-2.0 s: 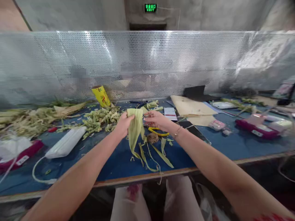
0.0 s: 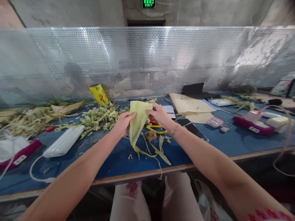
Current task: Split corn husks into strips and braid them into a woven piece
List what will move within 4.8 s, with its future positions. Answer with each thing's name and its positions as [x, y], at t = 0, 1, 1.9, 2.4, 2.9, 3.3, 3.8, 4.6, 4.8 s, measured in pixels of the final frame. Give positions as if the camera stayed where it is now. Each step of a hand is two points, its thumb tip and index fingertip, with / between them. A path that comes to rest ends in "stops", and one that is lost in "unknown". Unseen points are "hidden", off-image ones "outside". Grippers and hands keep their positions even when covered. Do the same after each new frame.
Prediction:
pale green corn husk: [138, 120] [139, 129] [141, 134] [141, 135] [142, 135] [141, 132] [142, 127] [139, 124] [141, 122]
left hand: [139, 113]/[138, 115] [139, 115]/[138, 116] [138, 117]/[139, 117] [138, 119]/[141, 119] [139, 118]/[140, 119] [138, 114]/[137, 113] [139, 114]/[136, 115] [133, 110]/[131, 111] [139, 113]/[138, 113]
right hand: [146, 111]/[147, 109] [141, 114]/[139, 114] [142, 117]/[138, 116] [144, 116]/[142, 121] [143, 118]/[141, 121] [141, 118]/[145, 105] [140, 113]/[143, 114] [137, 115]/[139, 117] [140, 113]/[141, 114]

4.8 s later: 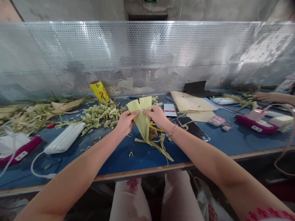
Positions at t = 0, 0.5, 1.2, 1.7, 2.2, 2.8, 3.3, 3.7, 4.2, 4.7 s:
pale green corn husk: [142, 120] [140, 119] [140, 124] [137, 117] [128, 111] [124, 106] [112, 104] [134, 108] [143, 126] [137, 124]
wide corn husk piece: hidden hidden hidden hidden hidden [149, 128] [162, 86] [148, 114] [152, 122] [152, 122]
left hand: [140, 111]/[139, 110] [137, 110]/[136, 109] [138, 110]/[135, 111] [135, 108]/[135, 109] [132, 111]/[129, 113] [128, 108]/[128, 110] [117, 105]/[117, 106] [137, 114]/[136, 110] [142, 112]/[141, 116] [136, 111]/[136, 114]
right hand: [141, 110]/[141, 112] [142, 109]/[141, 110] [141, 113]/[141, 117] [138, 114]/[145, 118] [136, 119]/[134, 118] [140, 116]/[140, 117] [155, 97]/[154, 100] [147, 108]/[146, 107] [142, 110]/[145, 111] [141, 112]/[145, 112]

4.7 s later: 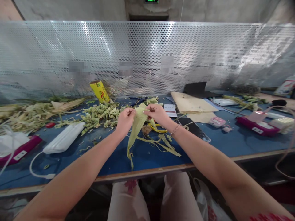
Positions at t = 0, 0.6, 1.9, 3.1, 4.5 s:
pale green corn husk: [137, 124] [134, 117] [134, 117] [126, 110] [129, 117]
red and yellow scissors: [159, 128] [156, 126] [157, 124] [153, 104] [154, 119]
left hand: [136, 112]/[136, 114] [133, 110]/[132, 113] [130, 113]/[131, 114] [120, 106]/[121, 108] [128, 112]/[130, 114]
right hand: [141, 112]/[146, 113] [159, 122]/[157, 120] [156, 126]/[158, 121] [150, 108]/[151, 108] [150, 121]/[158, 120]

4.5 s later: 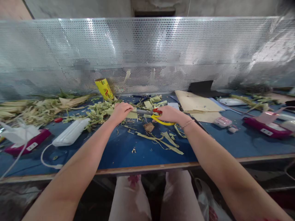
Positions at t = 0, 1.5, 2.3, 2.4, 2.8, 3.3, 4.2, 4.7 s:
left hand: [131, 109]/[133, 111] [132, 109]/[134, 111] [131, 108]/[132, 110] [131, 109]/[132, 109] [132, 109]/[133, 110] [132, 109]/[134, 110] [128, 105]/[130, 106] [131, 106]/[133, 107]

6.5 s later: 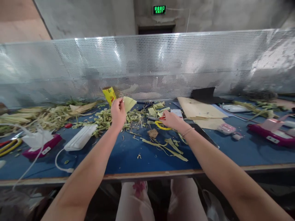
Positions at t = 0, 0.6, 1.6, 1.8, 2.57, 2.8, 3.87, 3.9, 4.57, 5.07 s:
pale green corn husk: [129, 104] [145, 116] [148, 121] [145, 118] [151, 124] [151, 125] [148, 124] [149, 124] [154, 129] [147, 125]
red and yellow scissors: [160, 122] [161, 128] stops
left hand: [122, 102]/[124, 100] [143, 110]/[145, 107] [148, 115]/[142, 117] [144, 113]/[139, 116] [150, 115]/[146, 119] [149, 115]/[145, 119] [146, 115]/[145, 117] [147, 116]/[146, 117] [149, 116]/[148, 119] [144, 115]/[144, 117]
right hand: [162, 120]/[163, 117] [151, 114]/[150, 113] [153, 113]/[157, 117] [155, 111]/[157, 114] [151, 114]/[151, 115] [151, 113]/[151, 115] [166, 110]/[166, 111] [164, 110]/[164, 112] [150, 116]/[150, 118] [152, 113]/[150, 113]

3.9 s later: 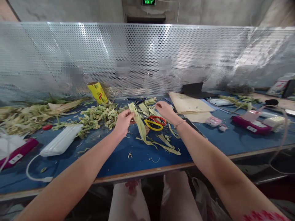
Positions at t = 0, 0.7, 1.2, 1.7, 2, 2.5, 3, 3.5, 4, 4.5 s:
pale green corn husk: [139, 122] [144, 127] [138, 122] [137, 121] [136, 119] [139, 114] [143, 114] stops
left hand: [137, 113]/[136, 114] [139, 113]/[138, 116] [134, 111]/[134, 114] [129, 111]/[130, 113] [127, 110]/[129, 112] [138, 112]/[137, 114] [140, 113]/[140, 117] [137, 110]/[136, 115] [143, 118]/[141, 114] [143, 118]/[139, 116]
right hand: [155, 106]/[155, 108] [140, 113]/[140, 115] [142, 109]/[141, 109] [165, 109]/[168, 109] [152, 105]/[150, 109] [141, 114]/[144, 116] [139, 113]/[139, 113] [140, 112]/[138, 112] [140, 111]/[139, 112] [142, 109]/[140, 109]

